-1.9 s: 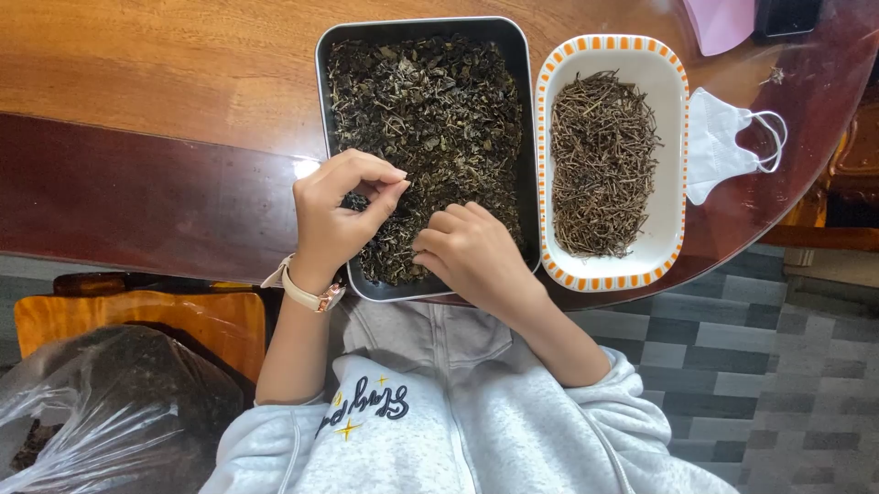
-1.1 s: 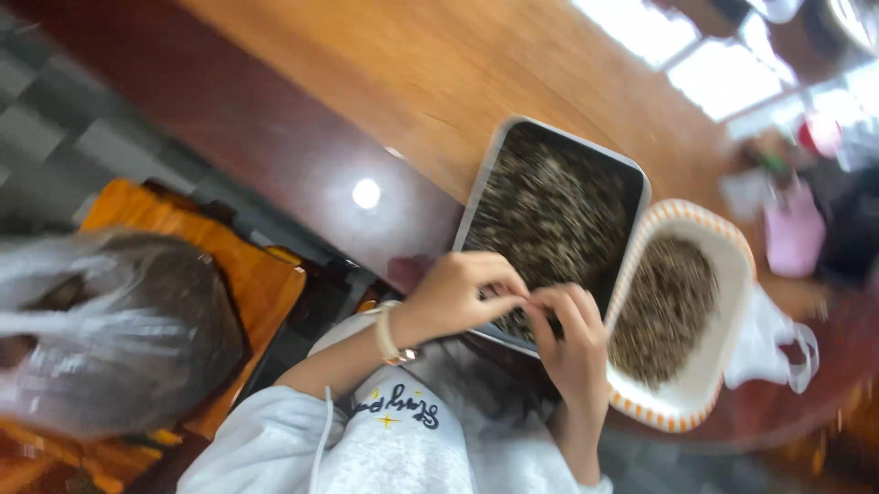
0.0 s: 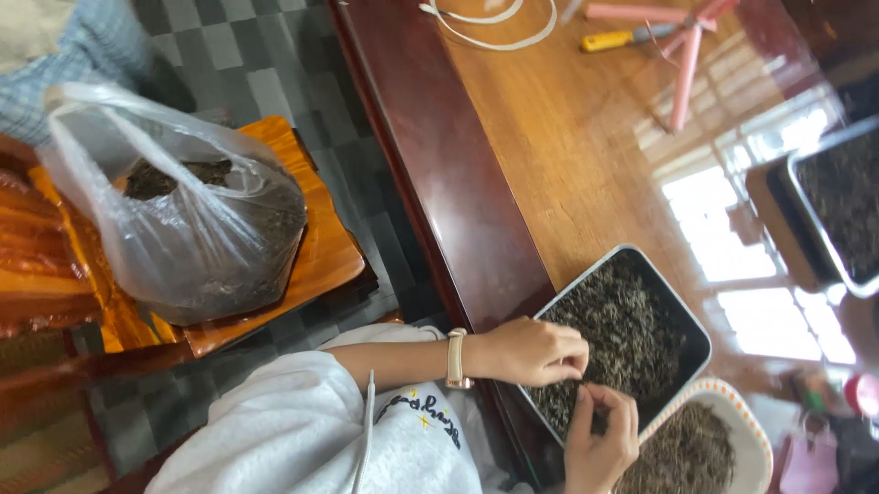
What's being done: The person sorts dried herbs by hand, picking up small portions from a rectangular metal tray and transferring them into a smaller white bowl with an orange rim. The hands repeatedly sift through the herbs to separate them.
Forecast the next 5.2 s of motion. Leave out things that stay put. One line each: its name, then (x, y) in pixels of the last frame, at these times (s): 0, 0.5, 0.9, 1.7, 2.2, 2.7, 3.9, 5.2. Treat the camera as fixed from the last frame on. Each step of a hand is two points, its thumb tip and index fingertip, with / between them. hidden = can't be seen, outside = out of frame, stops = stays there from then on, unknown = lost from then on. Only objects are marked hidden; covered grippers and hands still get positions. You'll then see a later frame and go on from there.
dried herb sprig: (582, 381) (586, 402) (590, 405) (587, 404) (590, 412) (604, 431) outside hidden
left hand: (577, 373)/(574, 371) (583, 396)/(585, 396) (589, 404)/(592, 398) (577, 407)/(582, 401) (586, 393)/(585, 389) (585, 433)/(601, 416) (590, 373)/(602, 354) (538, 352)/(536, 347)
right hand: (588, 389)/(589, 394) (588, 412)/(584, 411) (592, 412)/(588, 411) (587, 408)/(591, 401) (595, 416)/(597, 421) (613, 435)/(621, 443) (695, 493)/outside (566, 370)/(565, 378)

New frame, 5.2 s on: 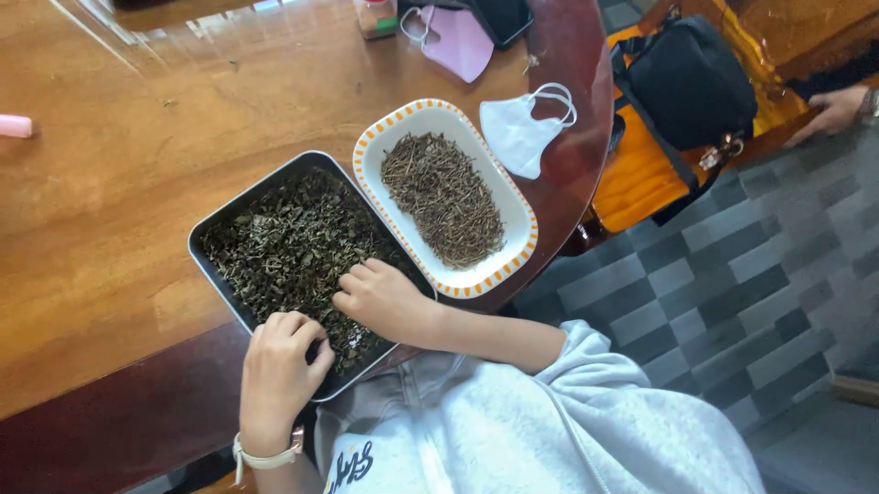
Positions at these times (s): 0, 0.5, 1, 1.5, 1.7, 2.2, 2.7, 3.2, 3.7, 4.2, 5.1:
left hand: (324, 342)/(318, 346) (332, 344)/(331, 345) (345, 345)/(342, 349) (349, 339)/(344, 341) (348, 338)/(343, 338) (339, 333)/(337, 331) (334, 328)/(335, 336) stops
right hand: (348, 302)/(354, 306) (357, 307)/(358, 312) (354, 304)/(358, 305) (360, 294)/(360, 288) (365, 304)/(363, 296) (352, 330)/(366, 330) (367, 282)/(362, 285) (362, 310)/(368, 305) (348, 309)/(359, 312) (353, 279)/(347, 294) (351, 307)/(357, 304)

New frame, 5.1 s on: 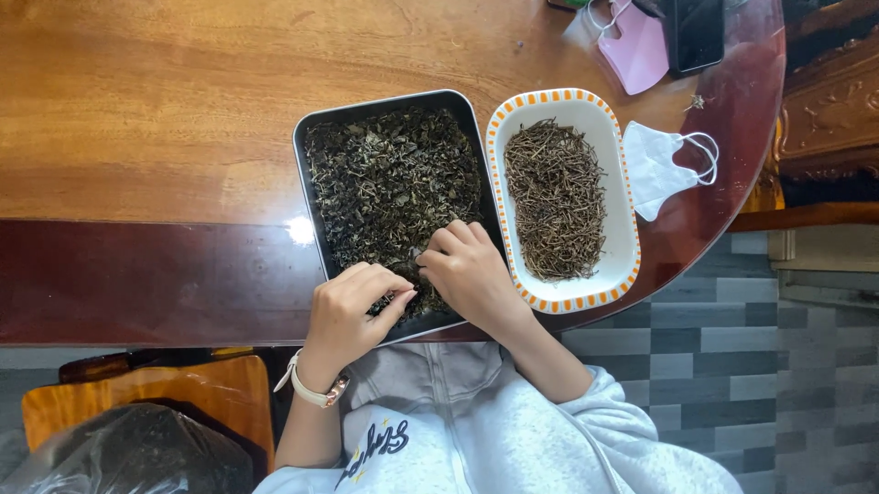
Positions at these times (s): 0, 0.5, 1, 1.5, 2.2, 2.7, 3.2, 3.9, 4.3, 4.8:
dried herb sprig: hidden hidden hidden (411, 273) (413, 286) (412, 293) (411, 295) (430, 268) (421, 274) hidden
right hand: (421, 266)/(430, 266) (438, 259)/(434, 264) (415, 261)/(425, 271) (420, 271)/(411, 267) (417, 281)/(418, 289) (415, 286)/(419, 293) (413, 289)/(419, 296) (437, 266)/(438, 268) (432, 273)/(435, 275) (423, 279)/(427, 283)

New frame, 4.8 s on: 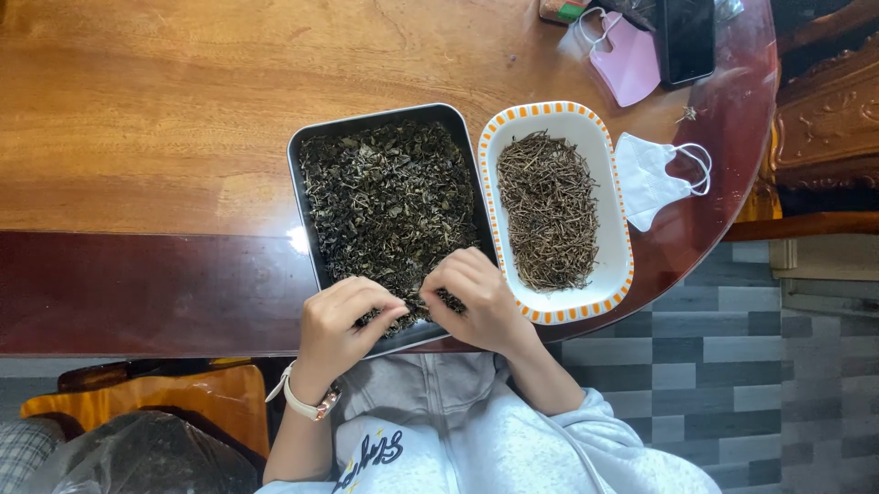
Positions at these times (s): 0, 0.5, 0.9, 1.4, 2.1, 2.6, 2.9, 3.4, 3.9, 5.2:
dried herb sprig: hidden hidden (412, 291) (418, 284) (406, 305) (410, 324) (534, 246) hidden hidden hidden
left hand: (406, 301)/(402, 311) (390, 286)/(393, 290) (391, 285)/(394, 290) (396, 290)/(397, 296) (405, 304)/(397, 314) (412, 320)/(401, 329) (392, 329)/(386, 319) (320, 286)/(324, 277) stops
right hand: (419, 291)/(422, 294) (412, 291)/(425, 291) (417, 289)/(426, 295) (427, 286)/(426, 287) (411, 303)/(409, 305) (418, 315)/(416, 329) (541, 245)/(532, 244) (481, 245)/(486, 228) (415, 258)/(375, 204) (419, 235)/(399, 216)

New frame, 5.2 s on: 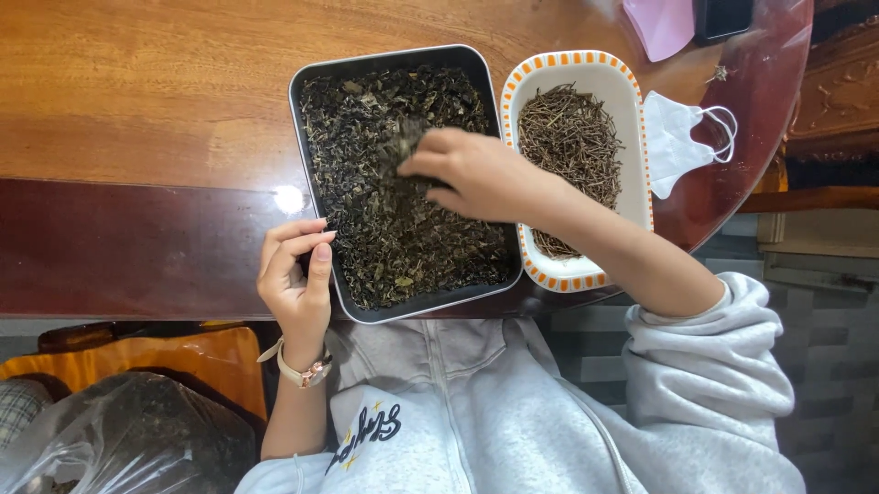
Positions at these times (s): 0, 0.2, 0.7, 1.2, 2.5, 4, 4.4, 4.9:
dried herb sprig: hidden hidden hidden hidden hidden (447, 252) (430, 260) (432, 269)
left hand: (327, 239)/(330, 234) (326, 240)/(331, 235) (324, 239)/(330, 234) (321, 237)/(327, 232) (325, 237)/(328, 233) (388, 268)/(383, 270) (402, 264)/(400, 266) (428, 280)/(429, 282)
right hand: (429, 193)/(409, 172) (422, 194)/(408, 187) (413, 204)/(405, 190) (365, 261)/(329, 194) (442, 241)/(413, 210) (459, 251)/(451, 256) (452, 259)/(444, 253) (441, 266)/(442, 270)

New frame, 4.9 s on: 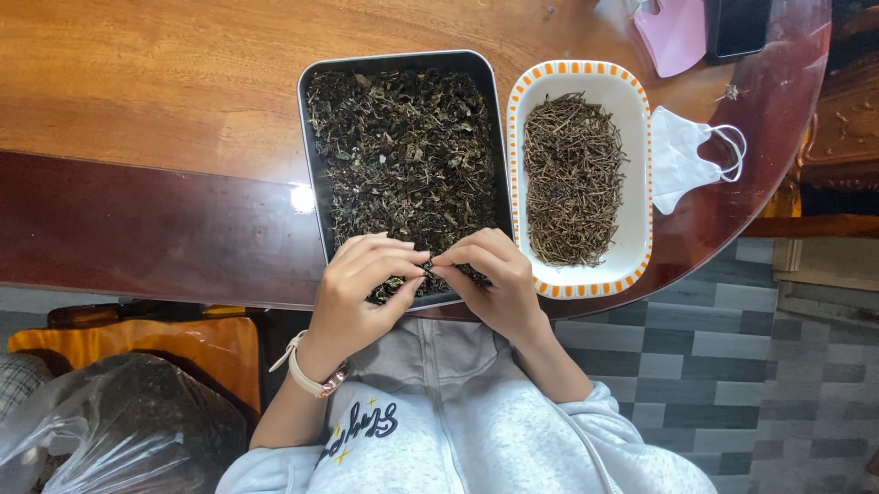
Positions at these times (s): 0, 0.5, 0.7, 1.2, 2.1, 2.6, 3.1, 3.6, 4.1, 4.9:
dried herb sprig: hidden hidden hidden hidden (456, 225) (436, 255) (426, 266) (430, 265) (423, 262) (414, 252)
left hand: (422, 275)/(423, 277) (414, 271)/(413, 278) (415, 273)/(415, 278) (422, 271)/(420, 265) (422, 268)/(418, 270) (424, 270)/(423, 260) (425, 270)/(423, 265) (421, 267)/(424, 268) (418, 262)/(421, 263) (406, 249)/(407, 253)
right hand: (436, 262)/(437, 266) (430, 267)/(429, 274) (430, 269)/(430, 278) (583, 210)/(591, 197) (464, 222)/(465, 226) (443, 253)/(442, 251) (432, 267)/(431, 271) (435, 265)/(436, 270) (431, 259)/(429, 265) (424, 248)/(431, 257)

